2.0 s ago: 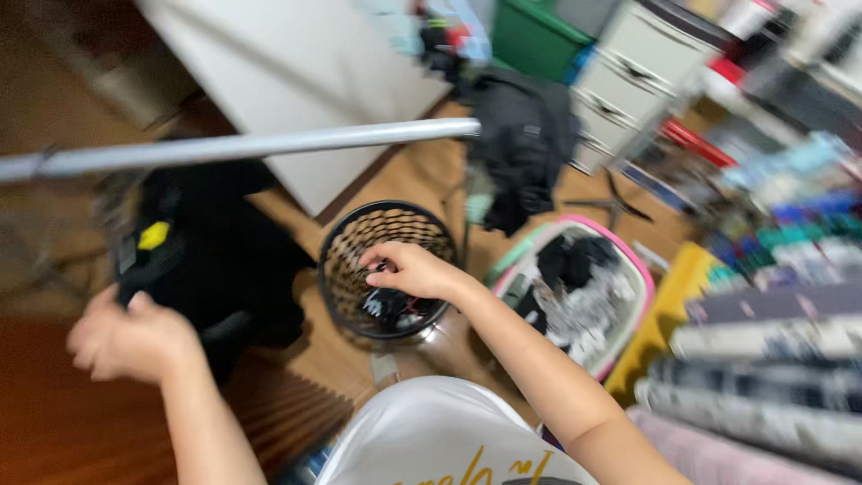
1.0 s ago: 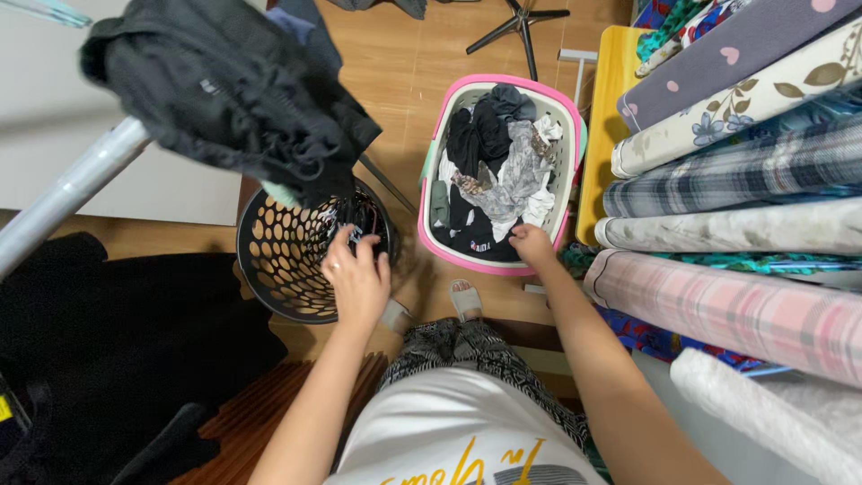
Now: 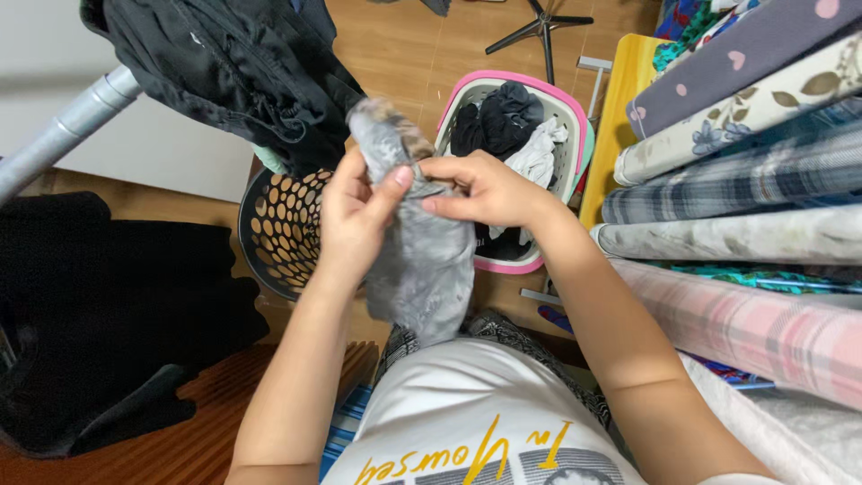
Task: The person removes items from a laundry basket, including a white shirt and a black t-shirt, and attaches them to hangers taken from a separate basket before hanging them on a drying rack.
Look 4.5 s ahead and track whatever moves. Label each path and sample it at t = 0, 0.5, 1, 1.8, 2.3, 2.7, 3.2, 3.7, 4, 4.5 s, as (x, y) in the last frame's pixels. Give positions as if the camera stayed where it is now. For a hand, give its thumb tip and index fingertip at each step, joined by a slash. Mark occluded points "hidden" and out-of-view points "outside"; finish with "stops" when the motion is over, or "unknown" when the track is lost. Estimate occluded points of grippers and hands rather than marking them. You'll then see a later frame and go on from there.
grey patterned garment: (418, 236) (274, 85) (240, 73) stops
white shirt: (535, 159) (535, 159) (535, 159) (550, 176) outside outside outside hidden outside outside
left hand: (405, 180)/(394, 145) outside (375, 118)/(350, 89) (468, 222)/(463, 192) (538, 213)/(535, 192) (492, 196)/(505, 179) (345, 174)/(349, 189) (439, 286)/(434, 255) (353, 200)/(315, 187) (274, 144)/(275, 137)
right hand: (434, 205)/(411, 171) (523, 175)/(516, 174) (496, 242)/(499, 225) (523, 191)/(535, 183) (636, 128)/(676, 70) (529, 255)/(532, 228) (802, 244)/(777, 224) (477, 338)/(495, 274) (720, 308)/(720, 280) (738, 307)/(766, 288)

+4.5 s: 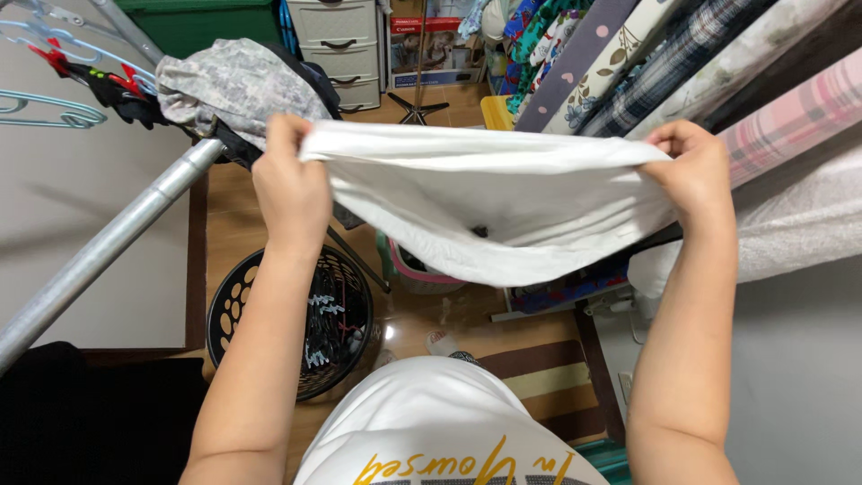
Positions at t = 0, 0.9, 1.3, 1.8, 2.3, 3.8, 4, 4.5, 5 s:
white shirt: (485, 195) (462, 257) (455, 253) (444, 249) (438, 266) (436, 239) (448, 238) (470, 212) (471, 209)
left hand: (310, 140)/(310, 136) (457, 222)/(448, 219) (445, 239)/(435, 202) (445, 241)/(439, 198) (431, 233)/(436, 210) (415, 217)/(430, 207) (437, 223)/(441, 208) (442, 220)/(459, 200) (445, 208)/(429, 174)
right hand: (630, 164)/(638, 148) (479, 252)/(479, 218) (512, 214)/(489, 204) (468, 242)/(464, 232) (456, 282)/(451, 259) (466, 260)/(456, 230) (478, 228)/(466, 213) (506, 198)/(486, 183) (501, 180)/(483, 171)

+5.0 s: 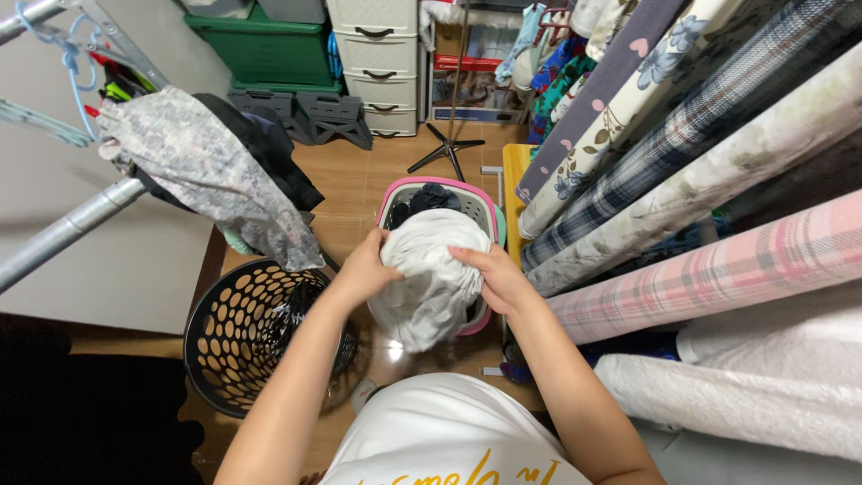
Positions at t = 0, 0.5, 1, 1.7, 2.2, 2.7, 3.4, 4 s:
white shirt: (431, 273) (439, 280) (437, 291) (426, 292) (418, 283) (422, 274) (393, 284) (425, 247)
left hand: (399, 270)/(390, 233) (411, 275)/(400, 274) (421, 284)/(417, 286) (381, 268)/(380, 272) (310, 242)/(299, 234) (285, 272)/(261, 258) (394, 232)/(400, 245) (365, 213)/(364, 201)
right hand: (452, 257)/(441, 242) (457, 244)/(434, 241) (443, 290)/(424, 268) (447, 300)/(423, 272) (454, 282)/(440, 254) (479, 250)/(465, 232) (421, 337)/(418, 315) (469, 240)/(456, 229)

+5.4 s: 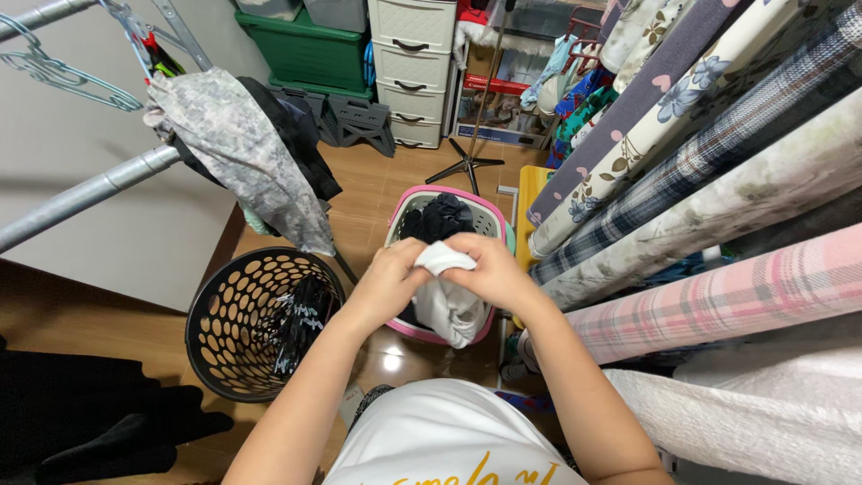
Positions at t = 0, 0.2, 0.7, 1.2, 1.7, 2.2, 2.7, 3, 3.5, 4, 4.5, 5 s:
white shirt: (448, 296) (441, 281) (407, 264) (439, 278) (466, 287) (435, 282) (422, 259) (429, 284) (441, 285) (445, 288) (452, 290) (457, 284)
left hand: (432, 272)/(429, 249) (422, 256)/(417, 249) (335, 215)/(335, 219) (390, 246)/(379, 232) (467, 279)/(455, 257) (417, 243)/(419, 255) (282, 199)/(293, 208) (400, 229)/(404, 230) (435, 250)/(423, 219) (441, 265)/(432, 228) (454, 278)/(446, 247) (444, 279)/(437, 249)
right hand: (445, 277)/(438, 256) (469, 265)/(458, 245) (491, 267)/(483, 247) (487, 261)/(489, 259) (473, 243)/(470, 246) (448, 278)/(445, 245) (550, 255)/(569, 246) (472, 273)/(469, 266) (469, 258)/(457, 256) (465, 310)/(445, 299) (473, 293)/(466, 271) (480, 269)/(472, 243)

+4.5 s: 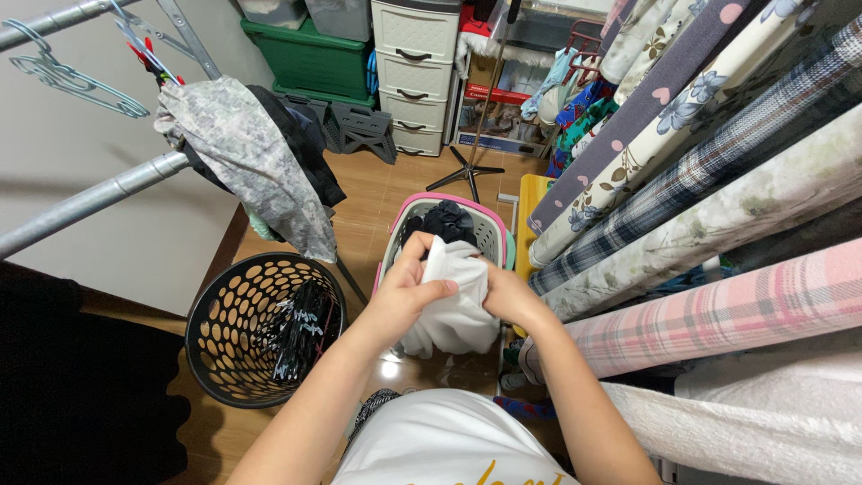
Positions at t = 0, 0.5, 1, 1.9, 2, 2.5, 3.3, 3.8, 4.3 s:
white shirt: (451, 296) (458, 291) (459, 291) (451, 283) (451, 282) (435, 287) (527, 323) (500, 237) (482, 418)
left hand: (454, 285)/(447, 254) (444, 286)/(438, 256) (435, 284)/(429, 258) (394, 251)/(396, 251) (396, 254)/(396, 253) (384, 252)/(383, 248) (415, 330)/(403, 302) (277, 191)/(252, 164) (275, 378)/(282, 371)
right hand: (473, 300)/(466, 277) (480, 276)/(472, 250) (490, 276)/(480, 249) (554, 241)/(557, 234) (557, 238)/(563, 230) (561, 246)/(569, 222) (609, 312)/(614, 301) (730, 272)/(744, 255) (560, 451)/(557, 435)

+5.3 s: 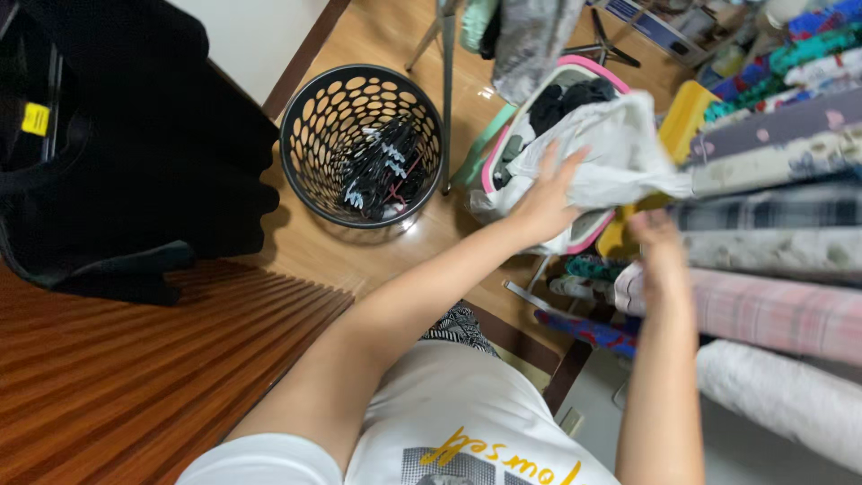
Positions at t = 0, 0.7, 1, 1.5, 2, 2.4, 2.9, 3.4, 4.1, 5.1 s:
white shirt: (593, 162) (576, 159) (576, 159) (576, 159) (576, 159) (576, 159) (576, 159) (576, 159) (576, 159) (531, 193)
black plastic hanger: hidden hidden hidden hidden hidden (410, 175) (390, 172) (423, 156) (512, 176) (515, 147)
left hand: (565, 210)/(577, 154) (397, 207)/(396, 198) (422, 194)/(422, 197) (427, 202)/(423, 202) (439, 190)/(437, 181) (410, 192)/(412, 188) (384, 205)/(377, 204) (416, 179)/(403, 194) (471, 189)/(460, 186) (477, 175)/(472, 172)
right hand: (637, 217)/(651, 209) (474, 200)/(470, 200) (460, 206)/(458, 205) (444, 202)/(448, 183) (445, 213)/(448, 191) (448, 210)/(450, 194) (443, 216)/(444, 196) (424, 229)/(424, 223) (539, 194)/(543, 185) (567, 129)/(591, 139)

